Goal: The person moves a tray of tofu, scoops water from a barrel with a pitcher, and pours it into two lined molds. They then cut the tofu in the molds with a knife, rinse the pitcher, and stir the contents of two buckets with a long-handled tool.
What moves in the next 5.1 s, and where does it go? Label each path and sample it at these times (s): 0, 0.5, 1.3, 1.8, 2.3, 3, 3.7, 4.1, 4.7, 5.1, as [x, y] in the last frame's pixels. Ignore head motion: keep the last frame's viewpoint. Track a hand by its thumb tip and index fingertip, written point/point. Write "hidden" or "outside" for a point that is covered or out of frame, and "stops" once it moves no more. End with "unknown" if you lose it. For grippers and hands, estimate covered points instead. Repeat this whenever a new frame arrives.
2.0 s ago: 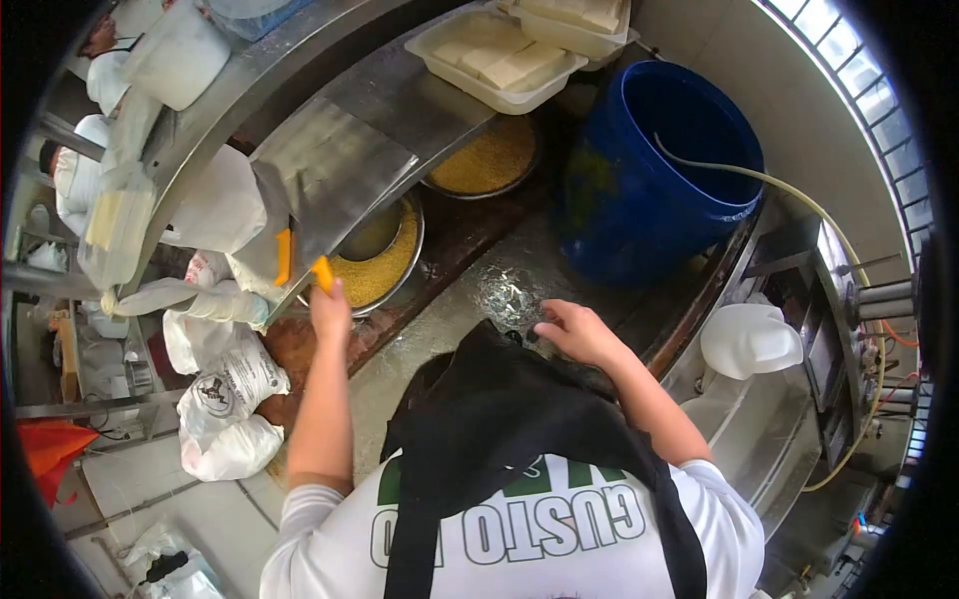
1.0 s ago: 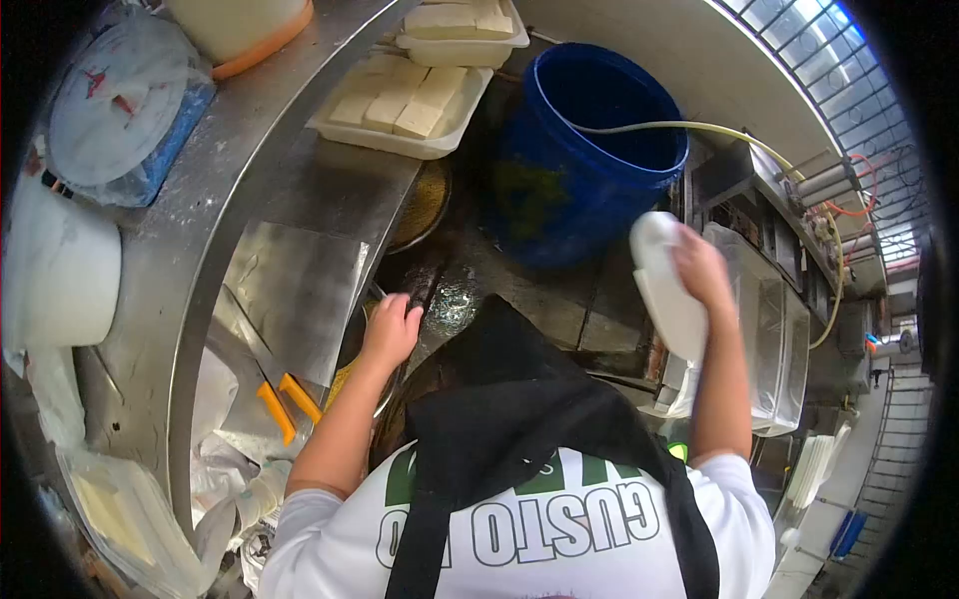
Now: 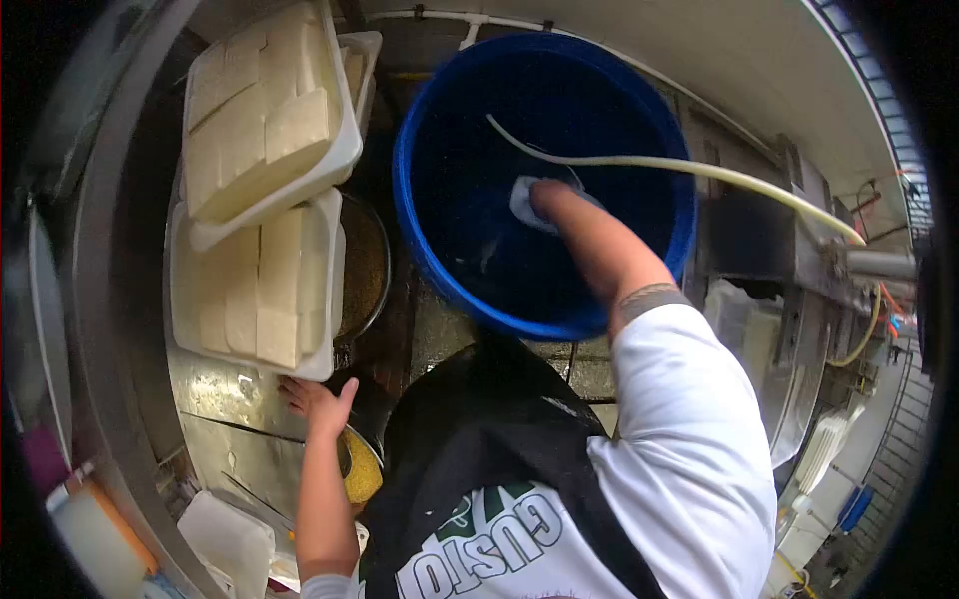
white cut plastic jug scoop: [535, 202] [550, 244] [504, 306] [413, 544] [394, 567] [534, 558] outside [442, 584] [348, 530] [254, 519]
left hand: [351, 380]/[288, 367] [353, 383]/[317, 391] [340, 384]/[281, 373] [329, 403]/[319, 390] [289, 446]/[286, 433] [526, 570]/[517, 557] [393, 544]/[386, 537] [455, 591]/[444, 582] [336, 566]/[329, 556] [265, 534]/[261, 526]
right hand: [541, 208]/[536, 202] [509, 245]/[516, 239] [555, 307]/[556, 254] [346, 526]/[336, 495] [426, 576]/[421, 562] [545, 564]/[559, 549] outside outside/[468, 595] outside/[520, 594] outside/[560, 595]

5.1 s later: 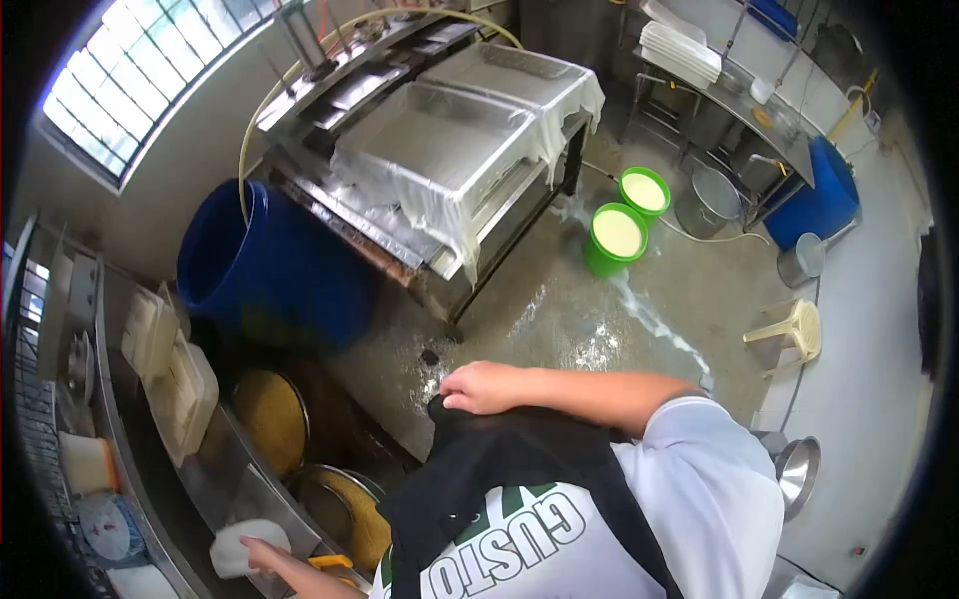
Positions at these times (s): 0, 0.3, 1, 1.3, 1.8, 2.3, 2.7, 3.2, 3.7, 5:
flat metal sheet: [258, 506] [258, 506] [258, 506] [258, 506] [258, 506] [258, 506] [258, 506] [258, 506] [240, 494] [224, 471]
left hand: [236, 534]/[256, 552] [453, 396]/[451, 395] [516, 349]/[504, 358] [488, 369]/[476, 370] [401, 401]/[395, 403] [364, 438]/[365, 444] [334, 530]/[337, 541] [309, 531]/[298, 542] [287, 506]/[273, 508] [320, 564]/[315, 580]
right hand: [448, 401]/[445, 392] [542, 353]/[538, 345] [585, 304]/[577, 289] [530, 297]/[525, 286] [405, 375]/[403, 364] [347, 403]/[342, 396] [348, 390]/[342, 385] [348, 388]/[342, 382] [381, 374]/[376, 363] [384, 380]/[378, 367]

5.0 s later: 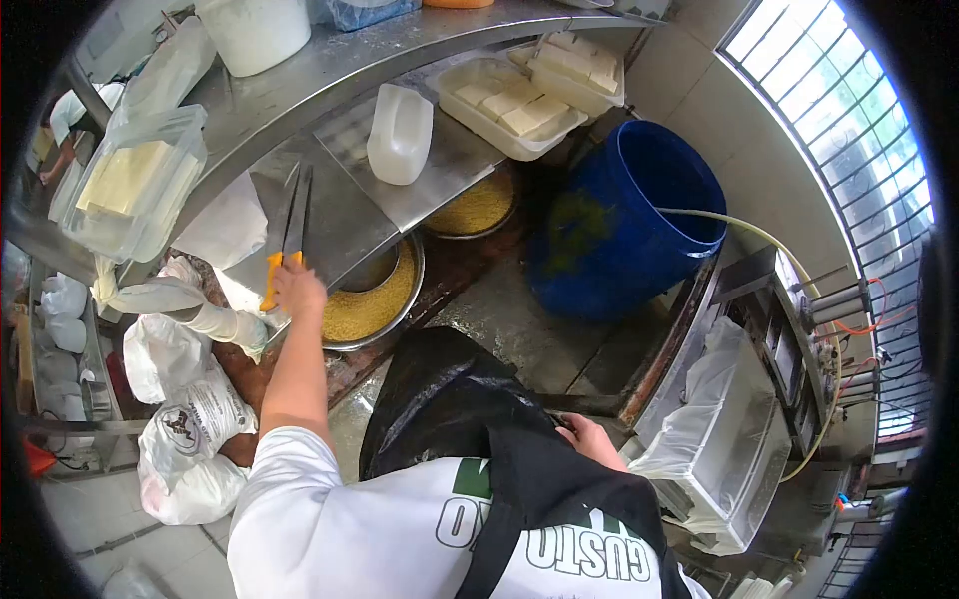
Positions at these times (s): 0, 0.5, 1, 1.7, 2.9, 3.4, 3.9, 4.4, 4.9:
flat metal sheet: [435, 162] [435, 162] [416, 190] [438, 209] hidden hidden hidden hidden hidden
left hand: [310, 269]/[288, 256] [422, 232]/[402, 198] [368, 247]/[371, 236] [507, 368]/[510, 364] outside outside outside outside outside
right hand: [557, 426]/[565, 411] [560, 441]/[571, 431] [562, 454]/[570, 443] [559, 445]/[554, 433] outside outside outside outside outside

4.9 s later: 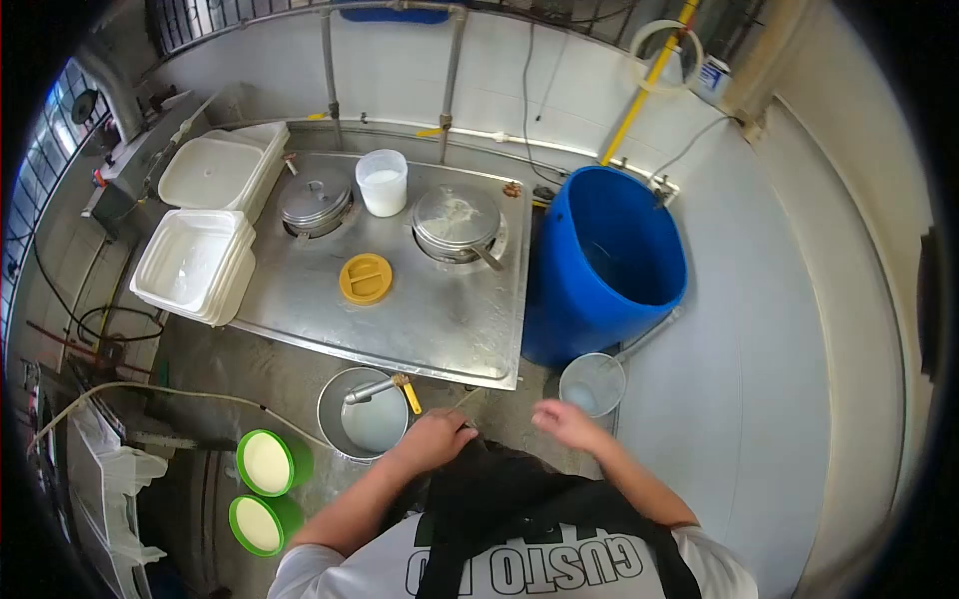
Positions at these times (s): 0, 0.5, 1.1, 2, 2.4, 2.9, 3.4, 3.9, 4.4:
round steel lid with long handle: [456, 219] [454, 218] [455, 216] [455, 217] [454, 220] [456, 218] [456, 211] [464, 171] [457, 207]
left hand: [469, 430]/[461, 419] [438, 376]/[424, 372] [471, 357]/[457, 361] [464, 390]/[451, 398] [460, 393]/[445, 400] [453, 376]/[439, 381] [443, 368]/[429, 372] [442, 362]/[427, 367] [447, 369]/[434, 372]
right hand: [534, 418]/[535, 405] [480, 241]/[476, 253] [465, 242]/[471, 247] [487, 231]/[490, 239] [485, 237]/[491, 243] [488, 233]/[491, 242] [494, 216]/[496, 226] [502, 185]/[499, 196] [493, 219]/[493, 231]

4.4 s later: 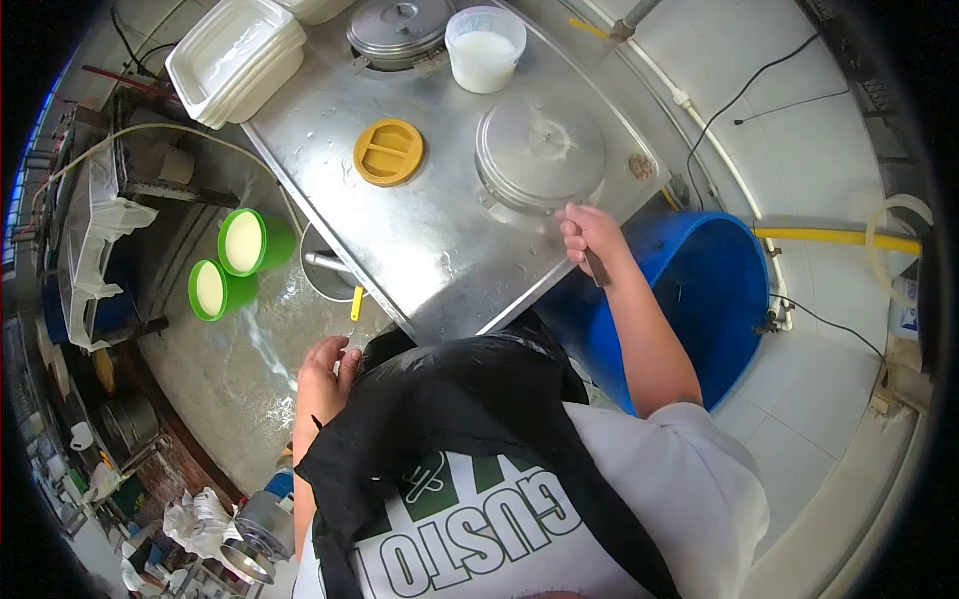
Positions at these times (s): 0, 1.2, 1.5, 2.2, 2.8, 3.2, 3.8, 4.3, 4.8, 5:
round steel lid with long handle: [541, 148] [510, 183] [510, 183] [510, 183] hidden hidden hidden hidden hidden hidden
left hand: [353, 350]/[344, 339] [320, 437]/[319, 433] [282, 471]/[286, 465] [270, 518]/[274, 513] [197, 503]/[203, 501] [161, 494]/[161, 489] [134, 488]/[136, 486] [138, 490]/[140, 490] [113, 470]/[117, 472] [114, 469]/[118, 468]
right hand: [569, 201]/[560, 212] [409, 362]/[404, 336] [313, 425]/[305, 402] [245, 497]/[246, 486] [194, 466]/[197, 457] [143, 479]/[149, 478] [126, 483]/[132, 480] [124, 475]/[126, 471] [104, 451]/[107, 449] [103, 447]/[106, 445]

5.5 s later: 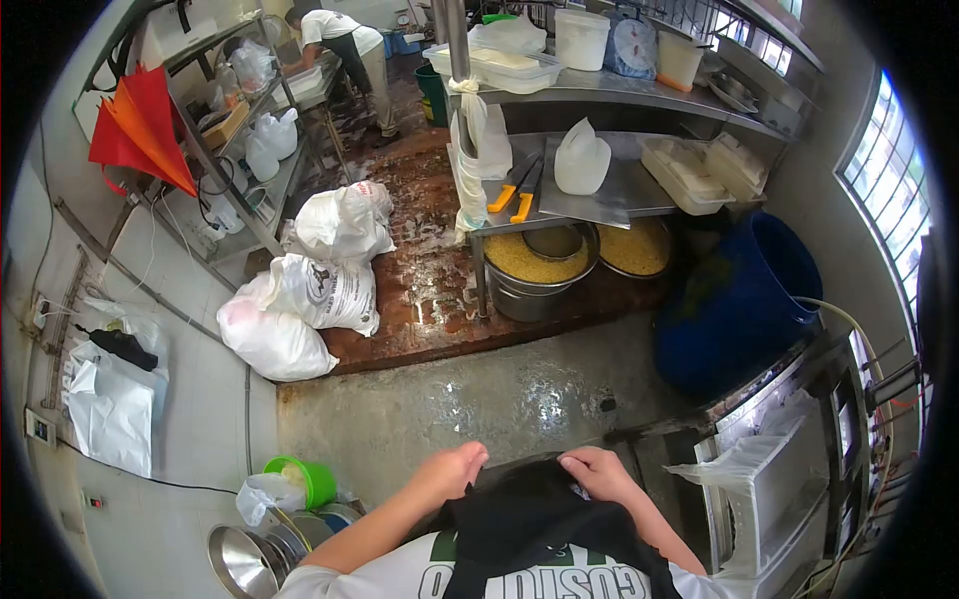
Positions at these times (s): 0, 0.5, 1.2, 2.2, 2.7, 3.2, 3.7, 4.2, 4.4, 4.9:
left hand: [483, 453]/[476, 455] [471, 445]/[469, 436] [453, 404]/[456, 385] unknown
right hand: [564, 461]/[562, 455] [528, 455]/[533, 450] [516, 425]/[517, 418] unknown

